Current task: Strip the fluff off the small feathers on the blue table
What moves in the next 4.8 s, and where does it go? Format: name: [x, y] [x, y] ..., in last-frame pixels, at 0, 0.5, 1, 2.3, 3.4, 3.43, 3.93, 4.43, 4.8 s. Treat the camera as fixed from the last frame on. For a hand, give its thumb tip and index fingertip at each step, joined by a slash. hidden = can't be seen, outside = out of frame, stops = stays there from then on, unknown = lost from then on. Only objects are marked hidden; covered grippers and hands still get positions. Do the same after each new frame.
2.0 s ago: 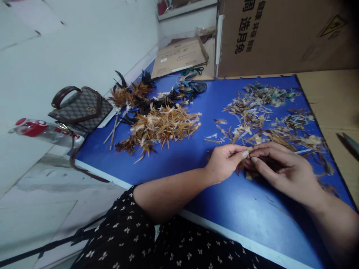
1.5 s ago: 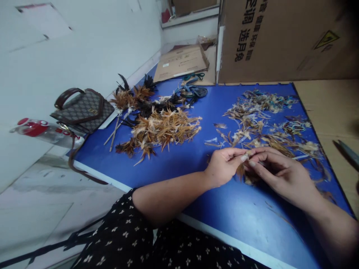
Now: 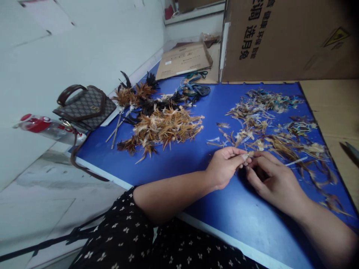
small bunch of brown feathers: [247, 160] [247, 162] [251, 164] [251, 165] [250, 165] [251, 165] [254, 168] [257, 177] [254, 179]
left hand: [252, 156]/[246, 155] [248, 162]/[247, 162] [258, 160]/[250, 159] [259, 161]/[253, 155] [257, 157]/[252, 158] [258, 158]/[252, 159] [261, 164]/[256, 170] [269, 171]/[258, 165] [268, 175]/[253, 166]
right hand: [247, 171]/[248, 170] [253, 172]/[250, 170] [257, 164]/[253, 160] [256, 164]/[254, 160] [255, 162]/[253, 157] [255, 162]/[253, 157] [254, 165]/[253, 160] [260, 169]/[260, 170] [275, 167]/[275, 177]

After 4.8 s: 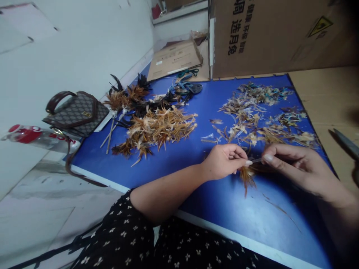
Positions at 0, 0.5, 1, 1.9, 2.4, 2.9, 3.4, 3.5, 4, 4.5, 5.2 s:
small bunch of brown feathers: [247, 172] [249, 179] [245, 166] [246, 168] [248, 161] [247, 160] [247, 160] [246, 160] [241, 155] [243, 157] [243, 154]
left hand: [259, 166]/[246, 159] [264, 177]/[252, 168] [252, 157]/[245, 155] [254, 162]/[244, 157] [250, 158]/[243, 159] [248, 155]/[246, 159] [246, 155]/[246, 159] [245, 156]/[246, 159] [237, 148]/[233, 150] [241, 151]/[238, 154] [247, 150]/[238, 153]
right hand: [264, 158]/[267, 168] [259, 150]/[256, 150] unknown

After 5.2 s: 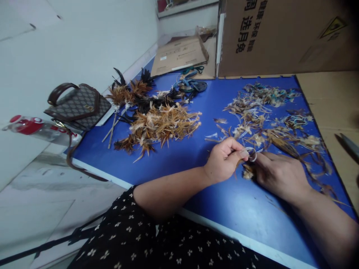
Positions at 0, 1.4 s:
right hand: [259, 162]/[256, 165] [266, 155]/[257, 144]

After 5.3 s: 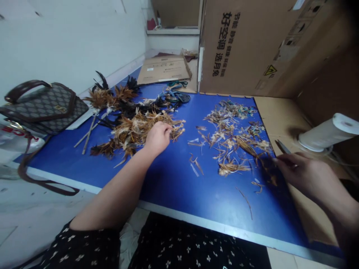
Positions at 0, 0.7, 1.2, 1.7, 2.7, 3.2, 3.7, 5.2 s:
bunch of long brown and cream feathers: [247, 146] [238, 143] [228, 149] [227, 158] [241, 149] [240, 151] [237, 156] [241, 156]
left hand: [169, 131]/[172, 131] [228, 156]/[226, 160] [227, 145]/[221, 152] [230, 154]/[226, 158] [227, 152]/[223, 151] [228, 152]/[222, 154] [235, 164]/[224, 160] [229, 152]/[220, 157]
right hand: [274, 161]/[280, 162] [247, 148]/[246, 150] [234, 159]/[234, 161] [228, 163]/[225, 162] [240, 154]/[240, 157] [239, 155]/[238, 155] [235, 159]/[232, 153] [238, 156]/[239, 154]

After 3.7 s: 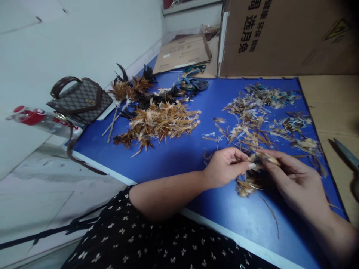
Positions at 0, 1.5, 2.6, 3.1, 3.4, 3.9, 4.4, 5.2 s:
bunch of long brown and cream feathers: [267, 160] [273, 159] [271, 161] [266, 163] [267, 164] [267, 162] [266, 162] [268, 167]
small brown feather: [251, 166] [247, 158] [248, 158] [251, 164] [253, 168] [253, 162] [252, 158] [251, 165]
left hand: [263, 169]/[247, 161] [254, 154]/[241, 158] [247, 153]/[246, 153] [255, 163]/[254, 163] [254, 167]/[256, 167] [257, 161]/[256, 168] [253, 158]/[251, 164] [260, 164]/[255, 173]
right hand: [263, 162]/[259, 154] [267, 158]/[268, 156] [269, 156]/[265, 154] [259, 161]/[258, 161] [257, 159]/[259, 159] [266, 162]/[261, 161] [263, 164]/[258, 154] [260, 168]/[259, 164]

